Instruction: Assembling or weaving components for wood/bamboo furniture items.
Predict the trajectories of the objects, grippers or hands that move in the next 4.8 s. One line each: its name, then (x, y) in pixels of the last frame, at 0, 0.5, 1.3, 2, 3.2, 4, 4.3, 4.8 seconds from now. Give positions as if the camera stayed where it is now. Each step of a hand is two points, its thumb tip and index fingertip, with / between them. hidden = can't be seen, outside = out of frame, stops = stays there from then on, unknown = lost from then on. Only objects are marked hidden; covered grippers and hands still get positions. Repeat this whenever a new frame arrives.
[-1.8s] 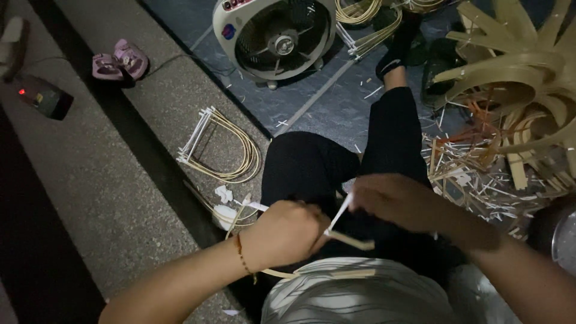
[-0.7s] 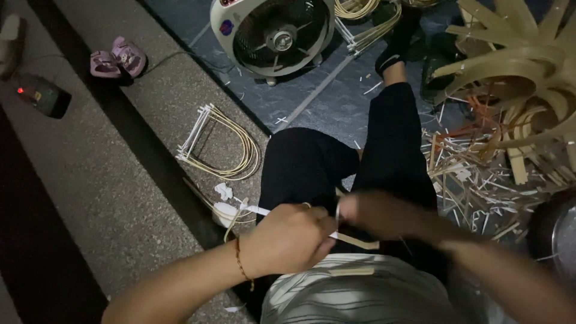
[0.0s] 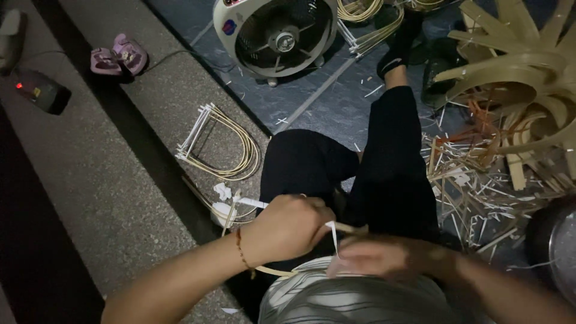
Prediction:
U-shaped bamboo frame with white-wrapped crossbar: (259, 238) (258, 239) (265, 250) (260, 242) (263, 237) (262, 238) (273, 235) (283, 217)
white binding strip: (335, 238) (333, 240) (346, 244) (335, 241) (350, 239) (338, 227) (332, 195) (326, 150)
left hand: (330, 230)/(322, 226) (320, 234)/(321, 226) (335, 267)/(323, 255) (328, 233)/(322, 227) (344, 252)/(330, 241) (331, 221)/(322, 216) (327, 209)/(329, 204) (316, 176)/(321, 169)
right hand: (353, 260)/(337, 264) (348, 260)/(336, 263) (351, 233)/(353, 248) (347, 261)/(339, 265) (353, 233)/(344, 232) (354, 234)/(352, 240) (344, 183)/(339, 179) (336, 221)/(331, 200)

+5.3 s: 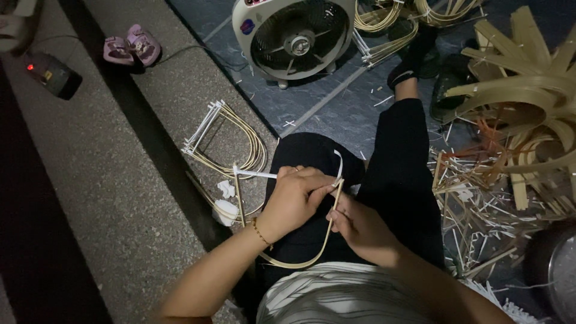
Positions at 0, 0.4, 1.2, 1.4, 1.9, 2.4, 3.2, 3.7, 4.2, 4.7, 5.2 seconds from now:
U-shaped bamboo frame with white-wrapped crossbar: (288, 221) (287, 219) (268, 240) (274, 234) (277, 232) (281, 235) (275, 240) (282, 243) (282, 239) stops
white binding strip: (340, 166) (345, 178) (329, 195) (349, 178) (336, 179) (346, 198) (341, 219) (349, 221) (346, 222) (348, 220) (352, 216)
left hand: (330, 188)/(336, 183) (341, 202)/(344, 193) (314, 202)/(317, 208) (334, 207)/(335, 208) (344, 218)/(338, 212) (339, 208)/(339, 198) (339, 223)/(338, 217) (344, 241)/(339, 235) (339, 220)/(343, 215) (345, 226)/(350, 219) (347, 224)/(347, 217)
right hand: (334, 213)/(331, 214) (336, 218)/(331, 215) (327, 218)/(318, 221) (343, 193)/(337, 198) (339, 196)/(342, 204) (350, 199)/(348, 197) (352, 228)/(345, 223) (355, 211)/(343, 221) (367, 233)/(355, 222) (366, 231)/(355, 221) (362, 220)/(352, 206)

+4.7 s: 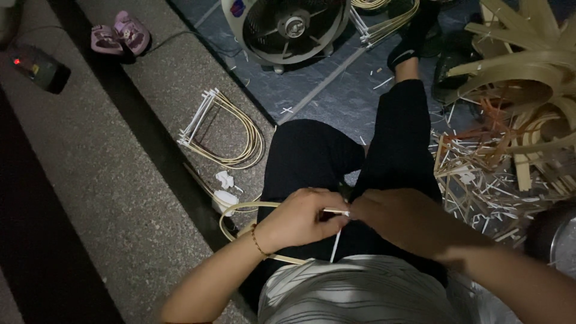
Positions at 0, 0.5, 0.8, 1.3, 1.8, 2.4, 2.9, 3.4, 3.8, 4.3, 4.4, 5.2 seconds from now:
U-shaped bamboo frame with white-wrapped crossbar: (281, 234) (280, 233) (281, 235) (280, 234) (280, 234) (274, 238) (275, 237) (277, 234) (279, 235) (329, 181) (334, 173) (332, 167)
white binding strip: (346, 213) (349, 209) (349, 212) (344, 209) (347, 206) (330, 201) (331, 201) (331, 204) (329, 207) (273, 129) (269, 130) (264, 134)
left hand: (343, 220)/(347, 212) (344, 217)/(344, 210) (346, 219)/(343, 213) (343, 212)/(336, 207) (338, 218)/(338, 212) (325, 207)/(336, 196) (324, 206)/(335, 194) (320, 207)/(335, 195) (328, 217)/(333, 205) (259, 124)/(266, 124) (254, 126)/(266, 123) (271, 147)/(268, 133)
right hand: (364, 224)/(353, 214) (360, 212)/(350, 197) (356, 215)/(348, 206) (353, 209)/(345, 201) (351, 202)/(346, 198) (338, 209)/(334, 202) (332, 208)/(328, 208) (341, 211)/(340, 211) (331, 210)/(325, 213) (364, 174)/(347, 164) (373, 172)/(349, 167) (378, 142)/(363, 166)

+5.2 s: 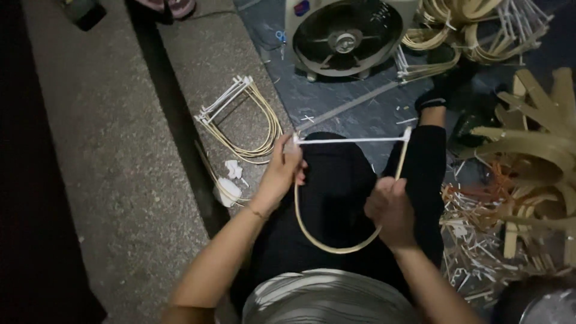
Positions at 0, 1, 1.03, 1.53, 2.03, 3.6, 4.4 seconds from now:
U-shaped bamboo frame with white-wrapped crossbar: (347, 191) (249, 125) stops
long curved bamboo strip: (229, 194) (249, 196) (249, 195) (206, 179) (304, 269) hidden (257, 284)
left hand: (299, 155)/(298, 139) (263, 191)/(263, 188) (261, 189)/(262, 186) (213, 167)/(227, 169) (240, 135)/(235, 120) unknown
right hand: (406, 183)/(383, 201) (398, 183)/(385, 181) (398, 184)/(385, 181) (363, 221)/(350, 208) (350, 253)/(345, 232) (483, 271)/(480, 265) (394, 248)/(380, 248)

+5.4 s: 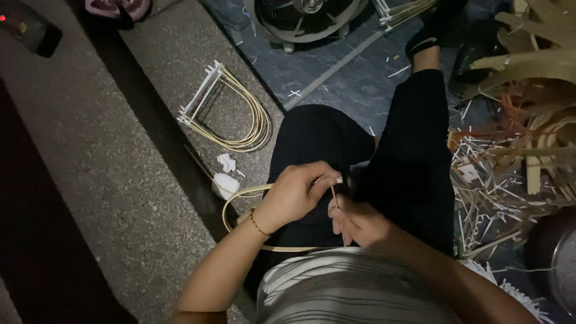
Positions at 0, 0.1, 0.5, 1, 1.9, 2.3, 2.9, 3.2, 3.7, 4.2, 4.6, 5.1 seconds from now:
long curved bamboo strip: (225, 221) (227, 218) (223, 169) (251, 159) (217, 219) (204, 230) (221, 223) (225, 223) (225, 213) (226, 213) (227, 218) (228, 210)
short bamboo crossbar with bent ends: (337, 207) (340, 207) (301, 189) (308, 186) (333, 217) (326, 218) (340, 210) (340, 201) stops
long white binding strip: hidden hidden hidden (438, 279) (465, 224) (461, 190) (364, 157) (466, 52) (351, 112) (353, 122) (365, 142) (372, 145)
left hand: (334, 180)/(336, 176) (335, 183)/(337, 176) (280, 151)/(276, 146) (300, 151)/(291, 148) (323, 181)/(317, 174) (319, 179)/(314, 176) (341, 176)/(340, 172) (335, 169)/(332, 164) (334, 168)/(334, 162) (334, 173)/(333, 165) (330, 166)/(328, 159) (335, 170)/(336, 164)
right hand: (333, 209)/(330, 215) (335, 209)/(331, 211) (504, 233)/(504, 235) (453, 288)/(451, 286) (467, 182)/(463, 187) (459, 171)/(453, 169) (389, 156)/(384, 150) (445, 124)/(441, 117) (366, 143)/(365, 142) (346, 149)/(336, 147) (356, 155)/(351, 146) (350, 172)/(348, 163)

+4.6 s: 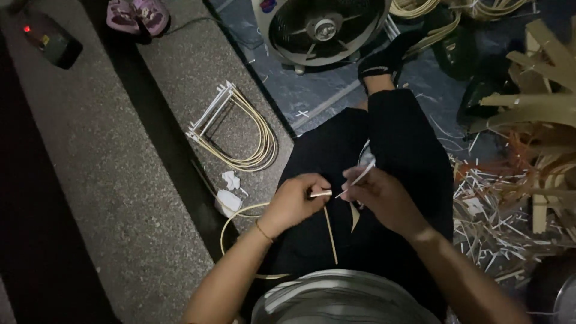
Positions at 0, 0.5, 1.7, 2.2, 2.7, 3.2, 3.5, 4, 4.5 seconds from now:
short bamboo crossbar with bent ends: (330, 231) (333, 232) (335, 234) (333, 232) (339, 239) (334, 233) (334, 234) (339, 242) (339, 235)
long white binding strip: (360, 176) (366, 178) (339, 203) (349, 190) (362, 175) (335, 204) (334, 213) (344, 211) (340, 210)
left hand: (325, 197)/(323, 190) (330, 201)/(331, 195) (332, 203)/(333, 197) (337, 201)/(331, 198) (346, 211)/(333, 209) (330, 204)/(335, 201) (330, 202)/(332, 199) (335, 221)/(337, 213) (333, 210)/(339, 207)
right hand: (351, 187)/(347, 178) (345, 203)/(342, 194) (341, 215)/(340, 214) (352, 202)/(353, 196) (342, 187)/(345, 192) (341, 205)/(343, 210) (336, 230)/(331, 221) (337, 200)/(345, 208) (341, 222)/(345, 219)

